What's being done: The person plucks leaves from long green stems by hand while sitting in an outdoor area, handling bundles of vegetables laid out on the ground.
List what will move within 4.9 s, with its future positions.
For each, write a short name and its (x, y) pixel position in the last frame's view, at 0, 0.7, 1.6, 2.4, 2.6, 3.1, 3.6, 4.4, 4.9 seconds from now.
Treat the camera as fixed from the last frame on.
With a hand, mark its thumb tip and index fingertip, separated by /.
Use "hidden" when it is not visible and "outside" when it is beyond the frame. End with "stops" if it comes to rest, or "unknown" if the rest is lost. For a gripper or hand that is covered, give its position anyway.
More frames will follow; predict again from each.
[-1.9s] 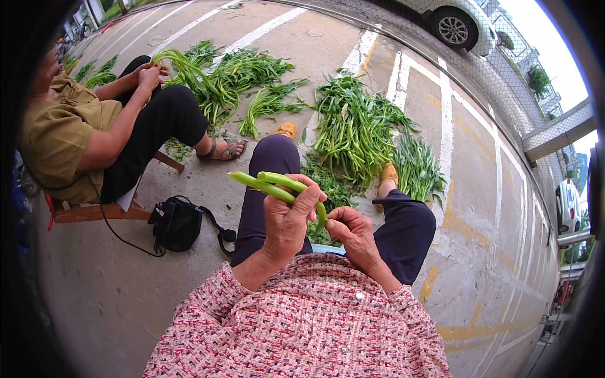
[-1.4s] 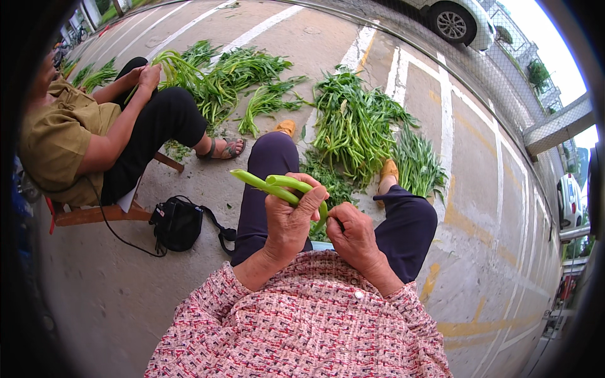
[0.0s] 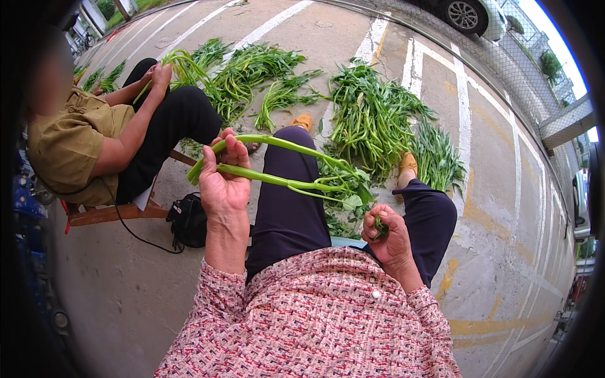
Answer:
bunch of long green leafy stems: (288, 165) (277, 185) (276, 197) (262, 193) (263, 192) (262, 184) (261, 171) stops
small wad of plucked green leaves: (380, 227) (378, 227) (378, 224) (400, 206) (397, 182) hidden hidden hidden hidden
left hand: (203, 148)/(218, 137) (192, 153)/(205, 150) (183, 154)/(198, 149) (173, 154)/(188, 150) (172, 155)/(187, 152) (170, 158)/(185, 151) (156, 163)/(172, 152) (157, 166)/(172, 155) (160, 168)/(174, 155)
right hand: (381, 214)/(378, 214) (383, 210)/(378, 215) (388, 205)/(379, 208) (409, 192)/(404, 192) (400, 168)/(395, 169) (390, 150)/(381, 149) (386, 156)/(386, 143) (385, 189)/(376, 187) (342, 208)/(338, 194)

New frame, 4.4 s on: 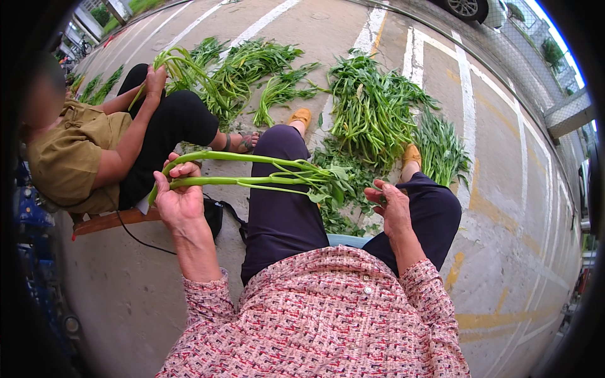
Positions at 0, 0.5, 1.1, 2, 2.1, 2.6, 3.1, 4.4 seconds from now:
bunch of long green leafy stems: (253, 169) (251, 172) (242, 174) (258, 174) (258, 173) (260, 173) (260, 172) (243, 154)
left hand: (153, 173)/(166, 160) (155, 174)/(168, 161) (157, 172)/(170, 160) (152, 172)/(165, 160) (151, 172)/(164, 160) (148, 171)/(163, 159) (147, 170)/(162, 157) (138, 171)/(150, 155)
right hand: (386, 184)/(377, 182) (340, 207)/(336, 192) (319, 239)/(320, 235) (363, 222)/(351, 222) (363, 226)/(352, 224) (367, 222)/(355, 225) (362, 233)/(354, 229) (363, 210)/(357, 203)

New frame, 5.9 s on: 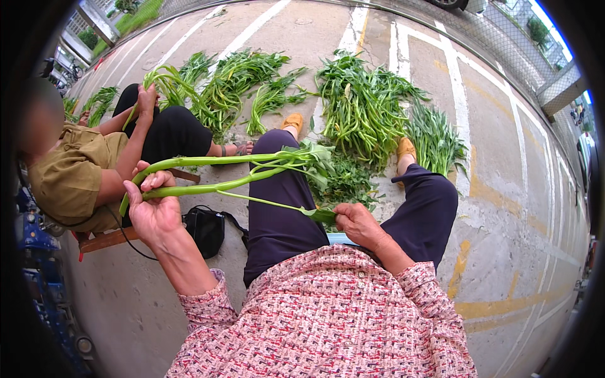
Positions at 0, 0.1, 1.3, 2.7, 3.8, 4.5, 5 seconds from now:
bunch of long green leafy stems: (227, 174) (227, 174) (252, 170) (243, 173) (250, 176) (240, 179) (240, 177)
left hand: (123, 181)/(137, 166) (122, 181)/(137, 166) (131, 155)/(147, 141) (122, 165)/(138, 152) (138, 160)/(152, 152) (119, 168)/(136, 158) (126, 167)/(142, 156)
right hand: (337, 218)/(333, 222) (340, 216)/(335, 219) (350, 206)/(339, 205) (355, 217)/(349, 214) (338, 224)/(335, 229) (359, 215)/(354, 216) (358, 218)/(352, 216)

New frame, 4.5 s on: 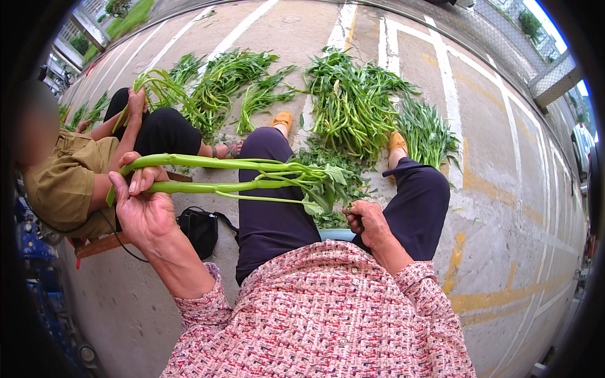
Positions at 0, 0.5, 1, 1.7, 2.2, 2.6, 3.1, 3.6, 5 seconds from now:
bunch of long green leafy stems: (227, 177) (227, 175) (229, 173) (232, 176) (227, 176) (226, 178) (227, 179) (239, 176) (240, 175)
left hand: (110, 170)/(125, 160) (116, 169)/(131, 157) (119, 164)/(133, 156) (134, 163)/(149, 153) (140, 167)/(155, 158) (139, 172)/(152, 161) (139, 171)/(152, 160) (129, 169)/(137, 166) (136, 159)/(150, 154)
right hand: (350, 209)/(345, 211) (348, 213)/(343, 210) (344, 202)/(339, 211) (326, 226)/(322, 222) (322, 241)/(321, 242) (327, 228)/(326, 230) (326, 227)/(321, 229) (332, 219)/(328, 221) (340, 205)/(329, 210)

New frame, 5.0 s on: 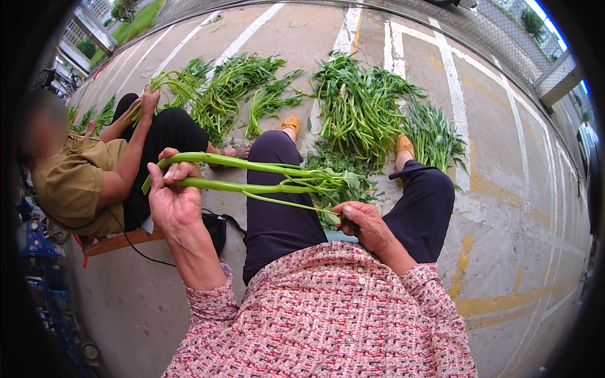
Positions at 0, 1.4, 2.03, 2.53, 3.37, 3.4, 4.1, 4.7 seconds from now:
bunch of long green leafy stems: (248, 177) (243, 177) (251, 183) (246, 183) (256, 187) (254, 187) (255, 186) (260, 188)
left hand: (147, 161)/(161, 155) (139, 166)/(153, 160) (154, 163)/(170, 158) (150, 161)/(165, 157) (163, 161)/(182, 154) (159, 162)/(177, 154) (166, 160)/(182, 153) (175, 161)/(192, 154)
right hand: (346, 207)/(336, 212) (347, 212)/(335, 214) (335, 221)/(336, 227) (344, 215)/(337, 212) (335, 226)/(333, 230) (339, 224)/(336, 229) (329, 234)/(326, 234) (332, 225)/(326, 229)

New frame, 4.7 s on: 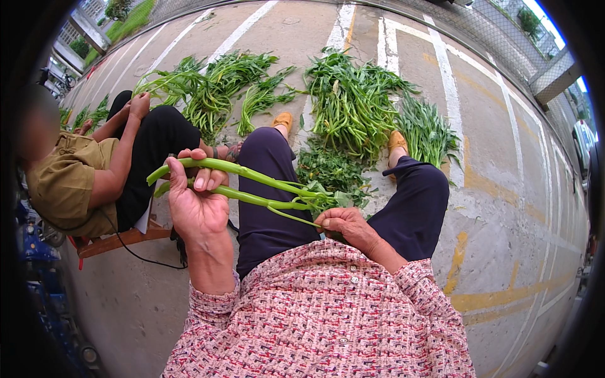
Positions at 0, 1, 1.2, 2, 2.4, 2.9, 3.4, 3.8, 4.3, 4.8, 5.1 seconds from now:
bunch of long green leafy stems: (251, 186) (256, 188) (256, 186) (260, 187) (258, 186) (262, 186) (261, 185) (265, 186) stops
left hand: (165, 160)/(183, 152) (179, 160)/(196, 153) (180, 158)/(197, 152) (189, 159)/(208, 153) (182, 157)/(199, 151) (190, 157)/(208, 153) (189, 158)/(208, 154) (197, 159)/(217, 154) (195, 160)/(214, 152) (195, 159)/(214, 156) (201, 158)/(221, 157)
right hand: (325, 222)/(319, 226) (322, 225)/(316, 229) (320, 229)/(316, 234) (330, 217)/(328, 225) (327, 219)/(321, 221) (320, 227)/(317, 232) (331, 215)/(327, 219) (318, 225)/(312, 228) (315, 232)/(311, 234) (321, 222)/(318, 228) (319, 220)/(314, 226)

